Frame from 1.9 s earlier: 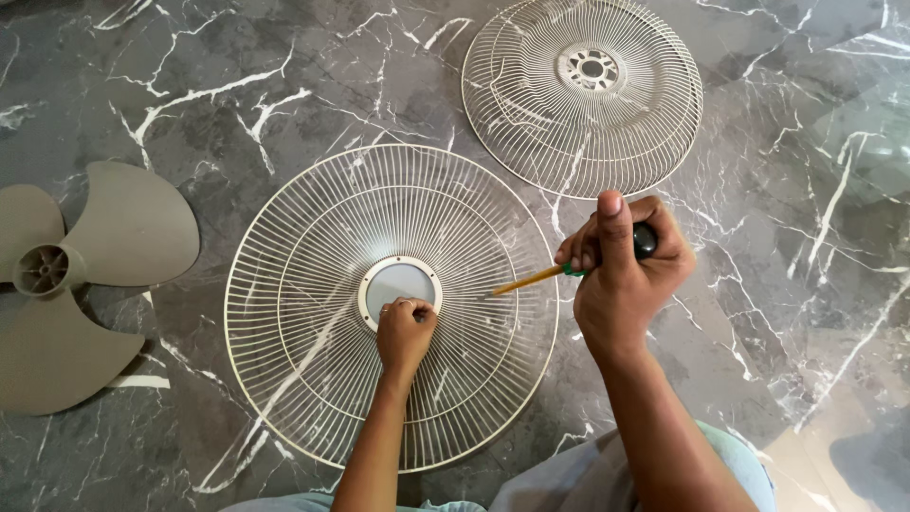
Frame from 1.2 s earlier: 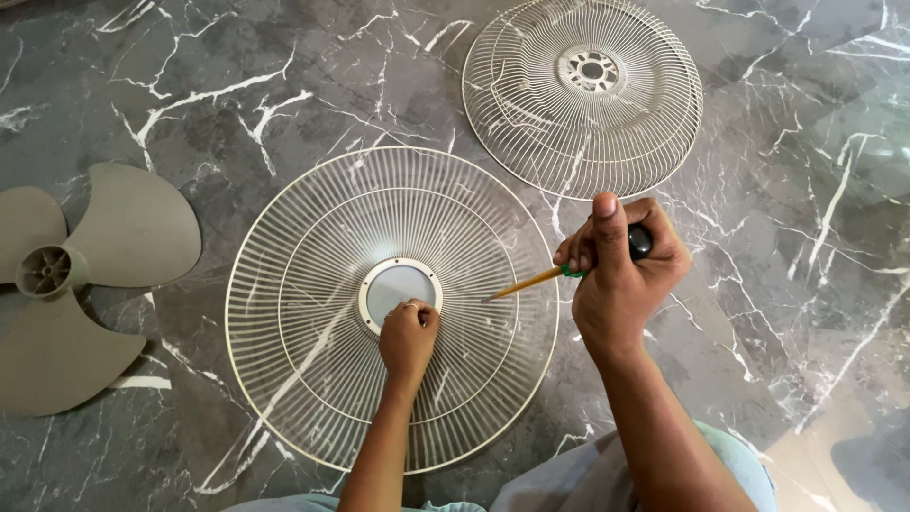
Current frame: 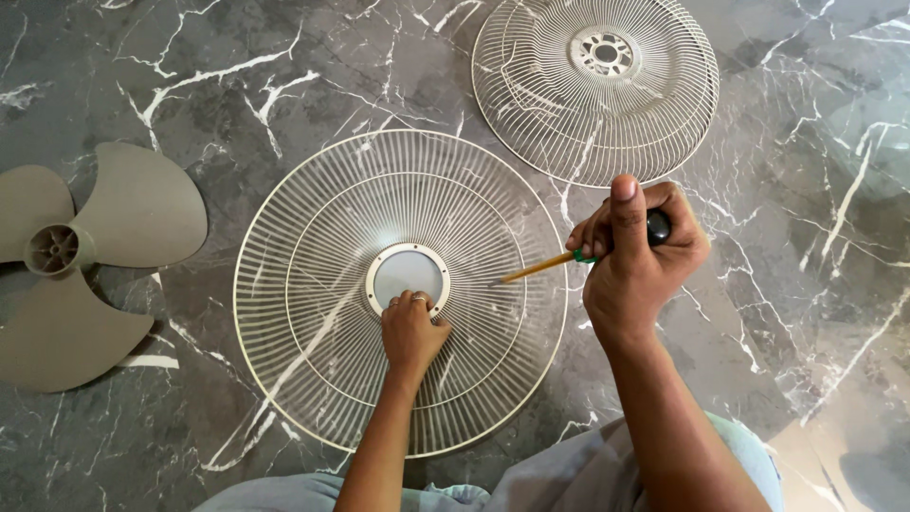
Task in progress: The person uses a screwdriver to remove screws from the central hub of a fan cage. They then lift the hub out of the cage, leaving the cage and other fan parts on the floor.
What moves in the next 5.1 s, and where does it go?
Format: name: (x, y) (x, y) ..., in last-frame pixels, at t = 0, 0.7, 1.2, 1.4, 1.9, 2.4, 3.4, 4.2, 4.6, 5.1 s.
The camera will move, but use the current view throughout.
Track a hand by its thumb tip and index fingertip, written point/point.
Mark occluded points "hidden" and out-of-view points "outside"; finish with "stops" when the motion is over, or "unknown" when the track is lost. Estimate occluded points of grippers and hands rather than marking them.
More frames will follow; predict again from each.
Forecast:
left hand: (438, 320)/(428, 308) (430, 324)/(422, 307) (434, 318)/(425, 304) (444, 316)/(430, 298) (404, 353)/(386, 309) (425, 337)/(411, 313) (435, 334)/(430, 315) (413, 336)/(414, 319) (440, 332)/(425, 303) (424, 322)/(398, 309)
right hand: (631, 182)/(622, 225) (628, 181)/(618, 224) (626, 182)/(620, 227) (628, 180)/(618, 227) (623, 185)/(618, 229) (608, 191)/(609, 233) (659, 190)/(643, 244) stops

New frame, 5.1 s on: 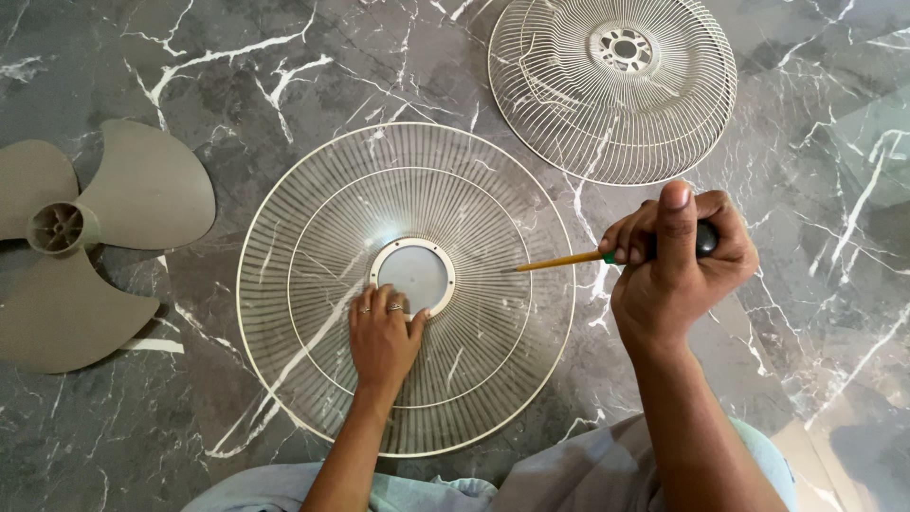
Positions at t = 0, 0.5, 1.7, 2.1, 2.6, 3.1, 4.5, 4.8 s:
left hand: (426, 312)/(400, 299) (468, 337)/(450, 297) (443, 316)/(411, 295) (442, 315)/(411, 297) (442, 315)/(410, 297) (441, 316)/(410, 300) (464, 338)/(438, 317) (452, 320)/(422, 284)

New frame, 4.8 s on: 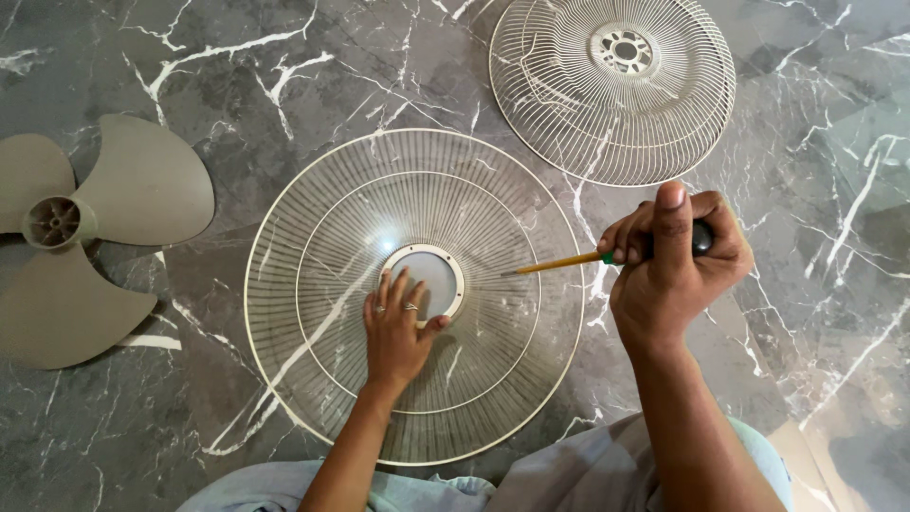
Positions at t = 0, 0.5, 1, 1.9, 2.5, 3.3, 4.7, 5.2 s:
green-handled screwdriver: (606, 256) (605, 256) (603, 258) (604, 255) (604, 255) (605, 257) (593, 250) (559, 245)
white fan cage with solid round center cap: (422, 284) (422, 284) (423, 284) (423, 286) (425, 286) (425, 290) (404, 275) (405, 278)
left hand: (451, 319)/(421, 283) (444, 316)/(411, 285) (444, 315)/(411, 286) (443, 314)/(412, 287) (443, 313)/(412, 288) (464, 329)/(425, 321) (429, 311)/(403, 289) (432, 316)/(420, 309)
right hand: (680, 188)/(661, 245) (677, 188)/(659, 244) (672, 189)/(656, 244) (671, 189)/(655, 243) (671, 189)/(652, 243) (671, 191)/(657, 244) (642, 189)/(632, 222) (508, 262)/(516, 255)

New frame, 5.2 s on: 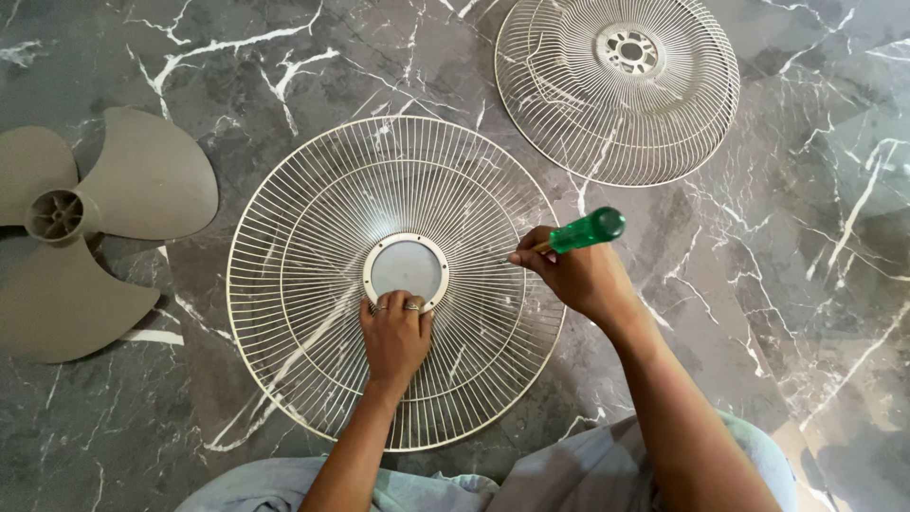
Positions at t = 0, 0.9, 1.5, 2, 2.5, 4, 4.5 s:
green-handled screwdriver: (562, 240) (566, 228) (549, 237) (525, 236) (531, 244) (548, 260) (528, 235)
white fan cage with solid round center cap: (405, 273) (427, 270) (428, 271) (429, 280) stops
left hand: (431, 311)/(419, 304) (445, 312)/(452, 310) (442, 312)/(453, 312) (438, 287)/(433, 272) (558, 263)/(573, 220) (572, 272)/(582, 222) (450, 269)/(429, 238)
right hand: (510, 257)/(518, 250) (508, 243)/(515, 238) (497, 249)/(504, 244) (485, 252)/(493, 251) (491, 259)/(490, 247) (542, 268)/(540, 246) (495, 230)/(510, 219)

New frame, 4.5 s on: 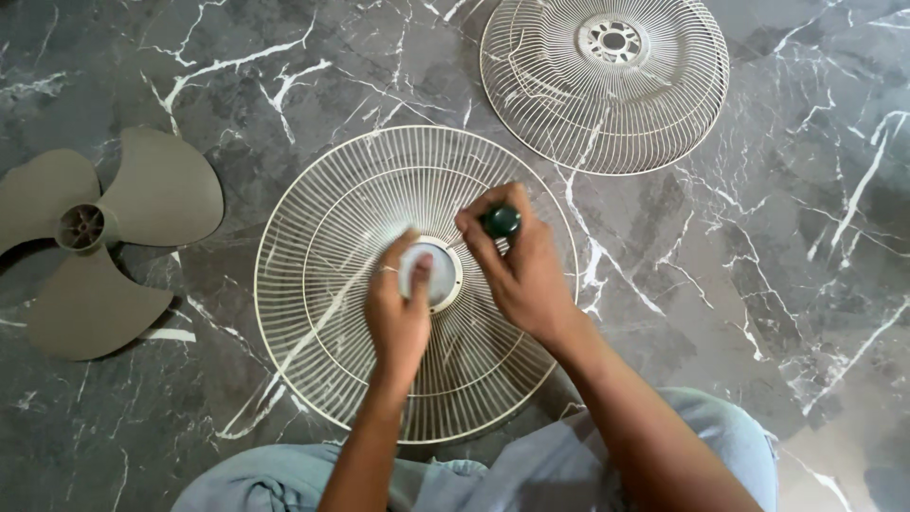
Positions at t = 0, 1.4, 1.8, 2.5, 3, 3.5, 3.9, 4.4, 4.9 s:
green-handled screwdriver: (495, 225) (521, 267) (491, 290) (493, 278) (491, 268) (492, 264) (502, 267) (498, 258) (512, 248)
white fan cage with solid round center cap: (422, 276) (432, 252) stops
left hand: (434, 263)/(415, 235) (456, 294)/(452, 287) (457, 297)/(455, 286) (465, 289)/(455, 285) stops
right hand: (462, 221)/(478, 211) (484, 265)/(521, 262) (489, 306)/(487, 276) (457, 297)/(490, 253) (481, 276)/(491, 240) (479, 279)/(492, 241) (487, 284)/(511, 250) (495, 271)/(520, 209) (516, 253)/(527, 209)

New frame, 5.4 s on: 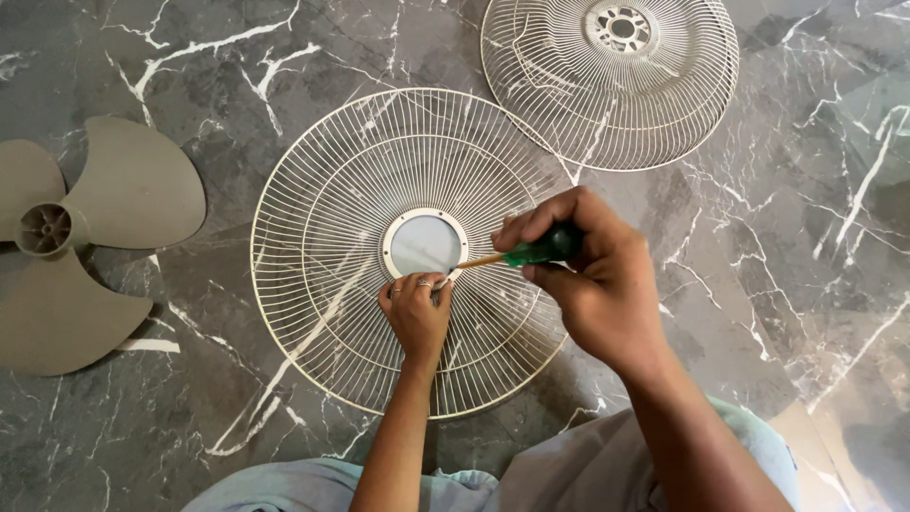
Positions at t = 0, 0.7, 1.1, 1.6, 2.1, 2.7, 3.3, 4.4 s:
green-handled screwdriver: (518, 256) (538, 225) (548, 224) (549, 229) (547, 231) (555, 229) (567, 227) (568, 242)
small metal screw: (452, 269) (444, 243) (438, 248) (427, 257) (422, 257) (424, 261) hidden hidden
left hand: (452, 283)/(441, 280) (450, 283)/(432, 272) (437, 273)/(413, 249) (426, 265)/(418, 255) (428, 270)/(416, 254) (424, 267)/(419, 262) (376, 299)/(374, 293) (210, 337)/(207, 333)
right hand: (524, 267)/(530, 233) (553, 230)/(586, 199) (569, 225)/(605, 192) (575, 228)/(608, 196) (576, 224)/(608, 199) (583, 223)/(615, 194) (579, 212)/(608, 176) (558, 222)/(563, 232)

